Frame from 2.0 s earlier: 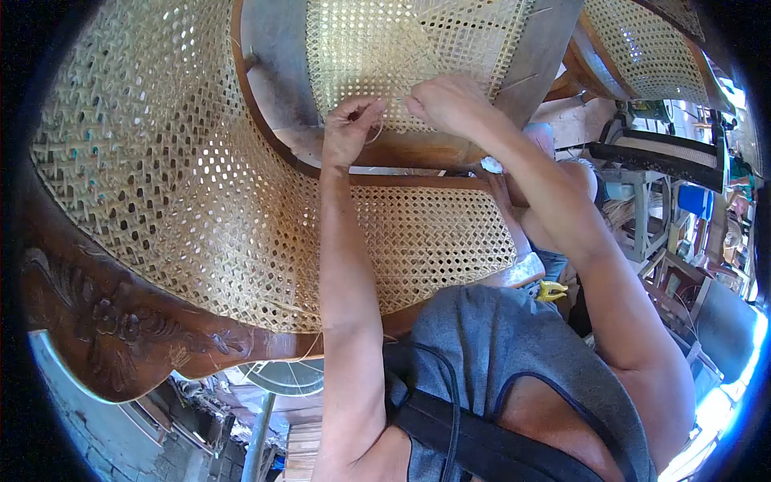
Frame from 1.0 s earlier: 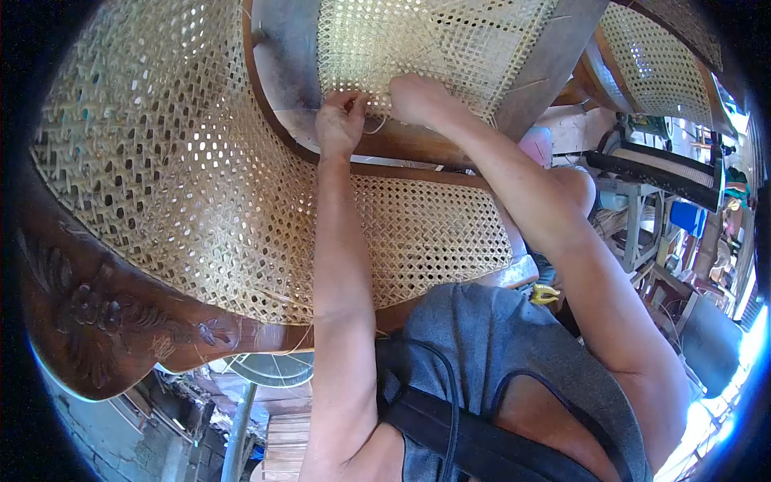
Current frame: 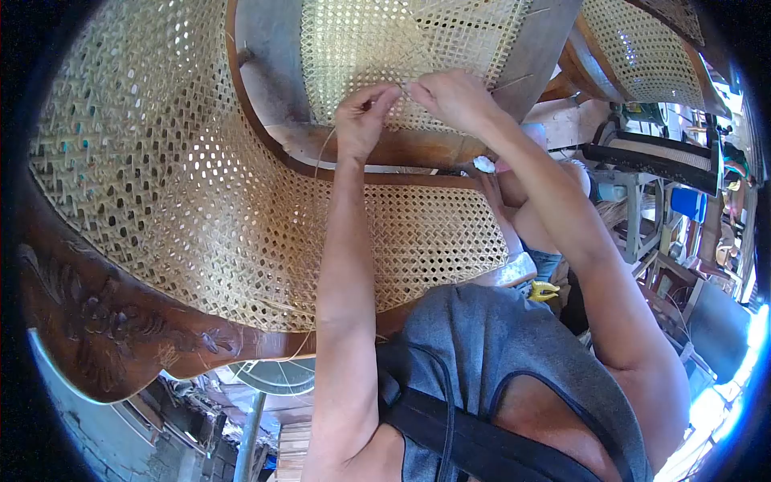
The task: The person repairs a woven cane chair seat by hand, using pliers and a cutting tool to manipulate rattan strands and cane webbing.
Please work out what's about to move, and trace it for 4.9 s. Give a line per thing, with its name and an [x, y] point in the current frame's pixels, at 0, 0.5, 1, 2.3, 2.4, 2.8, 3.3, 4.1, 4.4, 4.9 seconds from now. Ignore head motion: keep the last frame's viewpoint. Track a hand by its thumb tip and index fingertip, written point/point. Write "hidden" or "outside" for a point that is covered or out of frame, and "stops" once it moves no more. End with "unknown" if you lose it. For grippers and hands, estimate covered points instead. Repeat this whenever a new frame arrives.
long thin rattan strand: [330, 136] [373, 136] [324, 150] [338, 128] [337, 128] [362, 120] [364, 114] [364, 118] [358, 113] [454, 82]
small metal tool with pale green handle: [405, 88] hidden hidden [377, 91] [370, 97] [446, 69] [490, 59] hidden hidden [592, 76]
left hand: [395, 95]/[394, 87] [361, 100]/[359, 104] [371, 101]/[366, 100] [312, 124]/[318, 135] [312, 128]/[314, 140] [351, 122]/[348, 122] [355, 117]/[352, 115] [354, 117]/[351, 115] [349, 114]/[342, 113] [435, 80]/[433, 73]
right hand: [414, 90]/[433, 95] [395, 108]/[398, 109] [395, 109]/[399, 104] [371, 97]/[383, 93] [356, 100]/[363, 95] [449, 70]/[449, 67] [490, 58]/[485, 50] [525, 36]/[516, 26] [541, 32]/[528, 22] [589, 34]/[564, 36]

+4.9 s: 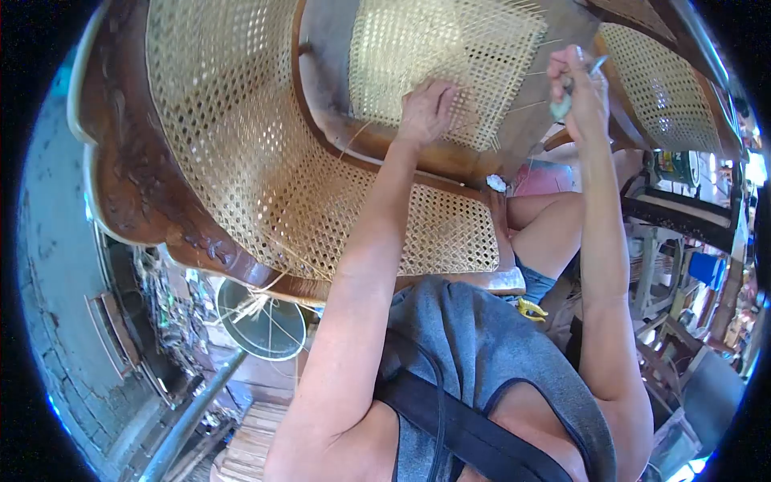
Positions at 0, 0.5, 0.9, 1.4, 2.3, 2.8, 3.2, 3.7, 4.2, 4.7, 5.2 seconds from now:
long thin rattan strand: [460, 92] [557, 76] [516, 150] [400, 127] [353, 138] [393, 111] [365, 122] [355, 132] [355, 134] [364, 134] [373, 118]
small metal tool with pale green handle: [576, 88] [552, 133] [429, 108] [424, 102] hidden hidden [442, 92] hidden hidden hidden hidden
left hand: [450, 91]/[450, 87] [540, 83]/[540, 83] [503, 147]/[509, 142] [401, 104]/[396, 103] [405, 102]/[401, 101] [378, 104]/[381, 106] [430, 95]/[430, 93] [402, 98]/[399, 97] [408, 95]/[401, 96] [422, 100]/[417, 95] [430, 83]/[426, 74]
right hand: [570, 49]/[553, 54] [554, 85]/[541, 87] [423, 113]/[428, 121] [434, 117]/[439, 118] [428, 110]/[432, 109] [460, 100]/[467, 109] [450, 94]/[465, 104] [440, 107]/[443, 111] [434, 103]/[437, 103] [451, 107]/[453, 109] [472, 88]/[489, 104]

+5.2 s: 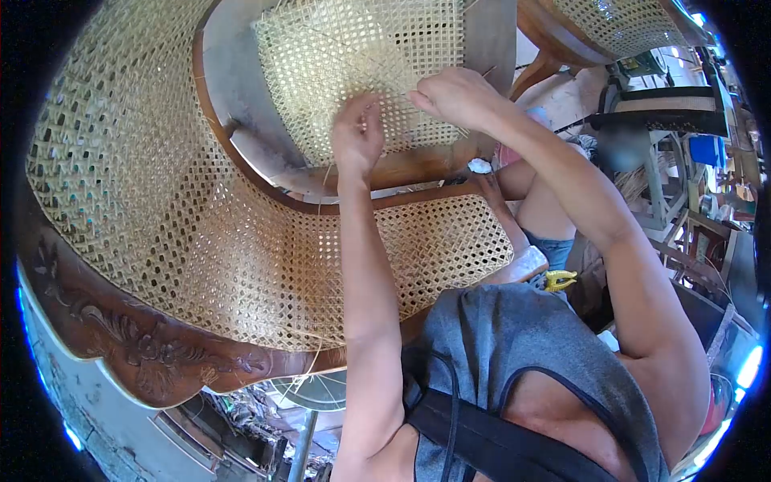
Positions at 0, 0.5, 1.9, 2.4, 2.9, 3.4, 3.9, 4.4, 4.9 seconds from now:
long thin rattan strand: [329, 171] [324, 178] [326, 179] [329, 172] [321, 180] [320, 188] [318, 185] [323, 178] [327, 167]
small metal tool with pale green handle: hidden [383, 110] [392, 98] [442, 62] [420, 82] [400, 102] [405, 98] [410, 93] [416, 87]
left hand: [368, 106]/[360, 98] [357, 122]/[357, 121] [359, 132]/[358, 132] [360, 132]/[357, 130] [408, 87]/[405, 80] [359, 121]/[352, 114] [358, 119]/[350, 121] [365, 116]/[358, 116] [412, 95]/[411, 89]
right hand: [413, 95]/[438, 101] [397, 117]/[404, 117] [385, 114]/[383, 113] [456, 64]/[441, 53] [475, 52]/[459, 39] [404, 109]/[415, 110] [396, 114]/[399, 111] [394, 108]/[405, 106] [425, 84]/[446, 87]

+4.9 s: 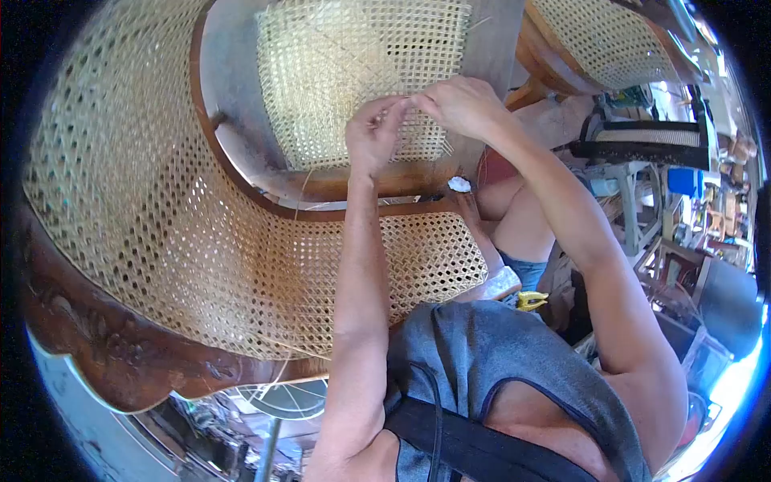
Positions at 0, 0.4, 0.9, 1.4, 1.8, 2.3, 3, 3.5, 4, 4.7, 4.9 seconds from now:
long thin rattan strand: [311, 172] [311, 174] [309, 175] [320, 174] [324, 175] [324, 175] [347, 168] [340, 172] [314, 175] [306, 178] [306, 180]
small metal tool with pale green handle: [410, 101] hidden hidden hidden [408, 96] [356, 98] [506, 59] [518, 72] [400, 100] hidden hidden
left hand: [404, 109]/[404, 102] [363, 112]/[360, 115] [374, 111]/[364, 112] [372, 119]/[363, 112] [372, 119]/[365, 118] [366, 131]/[362, 123] [371, 124]/[366, 117] [459, 80]/[454, 77] [369, 106]/[361, 103] stops
right hand: [420, 99]/[439, 104] [402, 120]/[402, 118] [397, 117]/[401, 115] [433, 106]/[435, 109] [412, 114]/[410, 113] [364, 118]/[367, 107] [510, 28]/[504, 33] [501, 34]/[501, 54] [414, 109]/[416, 108] [403, 110]/[404, 105] [397, 104]/[402, 99]

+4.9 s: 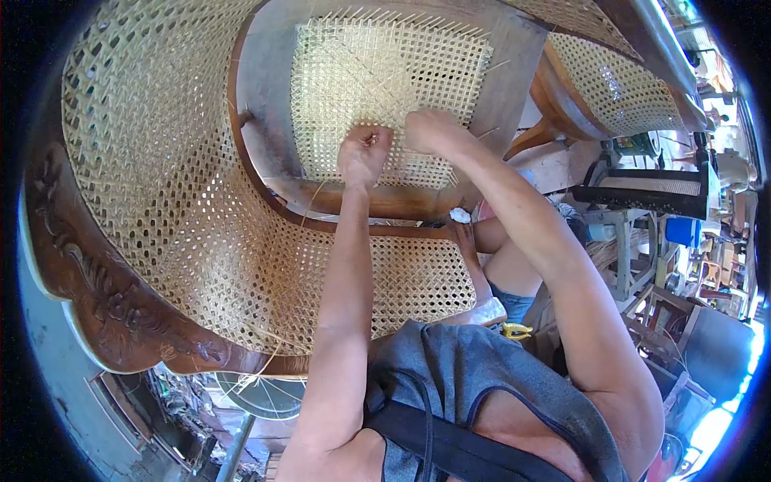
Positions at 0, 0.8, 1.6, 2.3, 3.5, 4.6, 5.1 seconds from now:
long thin rattan strand: [318, 190] [327, 185] [334, 184] [353, 183] [355, 193] [321, 187] [325, 184]
small metal tool with pale green handle: hidden [419, 124] [432, 111] [443, 99] hidden hidden [460, 107]
left hand: [385, 133]/[380, 131] [400, 122]/[399, 124] [408, 128]/[407, 120] [401, 133]/[395, 130] [478, 109]/[476, 106] [403, 120]/[396, 121] [441, 110]/[441, 102]
right hand: [413, 132]/[418, 129] [429, 133]/[436, 133] [435, 133]/[435, 132] [431, 113]/[435, 108] [520, 118]/[514, 110] [437, 126]/[435, 125] [474, 105]/[487, 115]

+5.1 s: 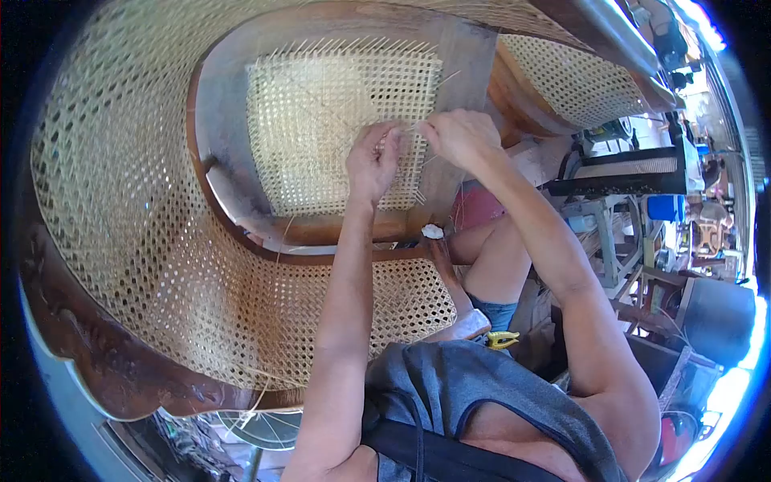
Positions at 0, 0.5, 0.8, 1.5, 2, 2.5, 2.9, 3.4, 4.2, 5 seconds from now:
long thin rattan strand: [290, 223] [295, 221] [295, 222] [306, 220] [298, 221] [292, 223] [290, 221] [295, 220] [303, 219] [303, 219]
small metal tool with pale green handle: [413, 128] [379, 135] [387, 130] [407, 117] [465, 100] [405, 132] hidden hidden [415, 126] hidden
left hand: [395, 133]/[394, 125] [372, 141]/[368, 140] [373, 139]/[373, 137] [373, 153]/[371, 145] [423, 123]/[417, 114] [372, 134]/[366, 135] [375, 137]/[369, 137] [381, 141]/[373, 136] [387, 129]/[387, 133] [392, 128]/[390, 127]
right hand: [426, 123]/[442, 131] [401, 146]/[401, 145] [401, 144]/[398, 141] [407, 129]/[411, 130] [450, 105]/[459, 103] [416, 139]/[421, 140] [401, 138]/[402, 138] [409, 141]/[411, 142] [436, 139]/[433, 135] [418, 133]/[419, 132]

